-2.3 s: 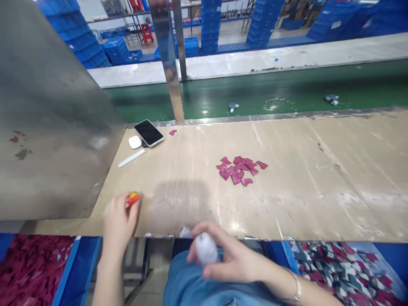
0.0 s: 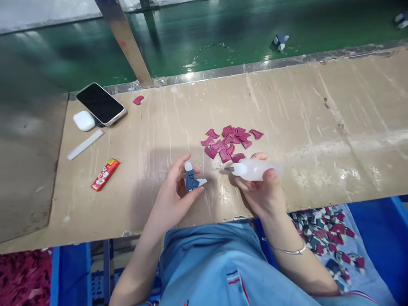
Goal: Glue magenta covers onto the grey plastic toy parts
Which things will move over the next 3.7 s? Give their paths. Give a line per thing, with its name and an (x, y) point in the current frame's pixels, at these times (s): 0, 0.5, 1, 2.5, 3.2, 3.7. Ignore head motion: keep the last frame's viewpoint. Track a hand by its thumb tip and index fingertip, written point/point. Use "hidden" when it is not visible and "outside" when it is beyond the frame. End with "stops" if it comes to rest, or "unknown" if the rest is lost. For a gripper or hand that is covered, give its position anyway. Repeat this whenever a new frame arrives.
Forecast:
translucent glue bottle with needle tip: (256, 170) (235, 174) hidden (243, 181) (235, 175) (238, 174)
grey and white toy part: hidden (186, 175) (189, 177) (194, 173) (195, 171) (195, 169)
right hand: (266, 169)/(253, 164) (234, 178)/(236, 168) unknown

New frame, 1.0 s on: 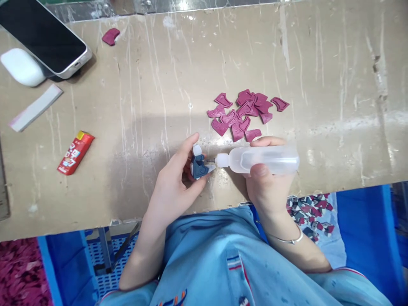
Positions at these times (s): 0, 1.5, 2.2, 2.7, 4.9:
translucent glue bottle with needle tip: hidden (275, 171) (267, 166) (268, 163) hidden
grey and white toy part: (200, 165) (213, 160) (218, 157) (221, 154) (71, 171)
left hand: (206, 174)/(199, 136) (206, 172)/(198, 136) (205, 172)/(197, 136) (205, 172)/(196, 138) (166, 170)/(157, 147)

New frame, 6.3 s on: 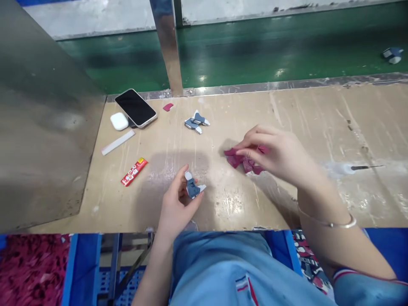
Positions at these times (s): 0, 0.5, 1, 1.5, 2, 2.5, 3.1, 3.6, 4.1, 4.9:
grey and white toy part: (193, 187) (203, 186) (204, 185) (206, 186) (207, 186) (209, 186) (209, 185) (208, 186) (216, 183) (230, 192)
magenta cover: hidden (208, 187) (208, 187) (206, 189) (206, 190) (207, 189) (208, 188) (207, 189) (216, 187) (228, 199)
left hand: (202, 192)/(190, 166) (211, 195)/(204, 167) (209, 196)/(203, 169) (212, 193)/(200, 167) (217, 193)/(204, 171) (215, 193)/(205, 169) (215, 194)/(208, 169) (217, 192)/(208, 172) (217, 190)/(208, 179) (236, 200)/(225, 192)
right hand: (235, 152)/(232, 158) (216, 200)/(204, 196) (212, 196)/(202, 198) (218, 196)/(217, 192) (220, 197)/(229, 193) (219, 198)/(230, 197) (218, 198)/(231, 197) (216, 196)/(225, 200) (217, 196)/(230, 194) (226, 192)/(224, 191)

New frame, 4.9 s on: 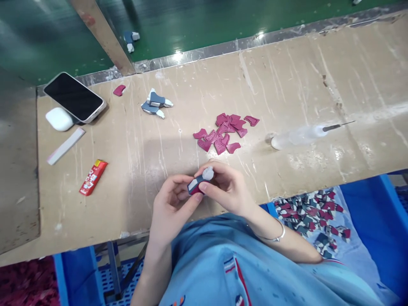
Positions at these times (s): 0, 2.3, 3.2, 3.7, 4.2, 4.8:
grey and white toy part: (198, 182) (140, 182) (145, 178) (214, 181) (215, 184) (271, 180)
magenta cover: (196, 190) (136, 187) (142, 184) (221, 192) (218, 193) (274, 184)
left hand: (204, 190)/(195, 183) (143, 178)/(147, 176) (151, 182)/(147, 168) (214, 180)/(211, 174) (220, 178)/(218, 179) (177, 135)/(175, 126)
right hand: (193, 184)/(193, 183) (212, 14)/(224, 1) (153, 191)/(141, 165) (216, 198)/(207, 171) (211, 206)/(213, 186) (269, 195)/(267, 186)

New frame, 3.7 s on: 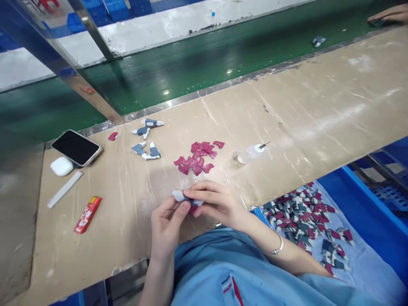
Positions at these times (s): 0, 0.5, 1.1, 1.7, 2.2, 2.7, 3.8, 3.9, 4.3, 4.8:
translucent glue bottle with needle tip: (250, 154) (250, 154) (250, 154) (250, 154) (250, 154) (250, 154) (217, 184) (215, 186) (215, 188) (216, 197)
grey and white toy part: (189, 200) (189, 202) (232, 192) (289, 147) stops
magenta cover: (193, 208) (190, 210) (232, 195) (292, 148) stops
grey and white toy part: (318, 41) (318, 41) (318, 41) (318, 41) (253, 44) (241, 207) (168, 198) stops
left hand: (189, 199)/(191, 194) (188, 197)/(196, 198) (162, 165)/(162, 157) (143, 169)/(145, 153) unknown
right hand: (191, 215)/(177, 193) (188, 222)/(186, 204) (230, 205)/(232, 198) (274, 110)/(274, 103) (247, 57)/(248, 63) (249, 238)/(217, 201) unknown

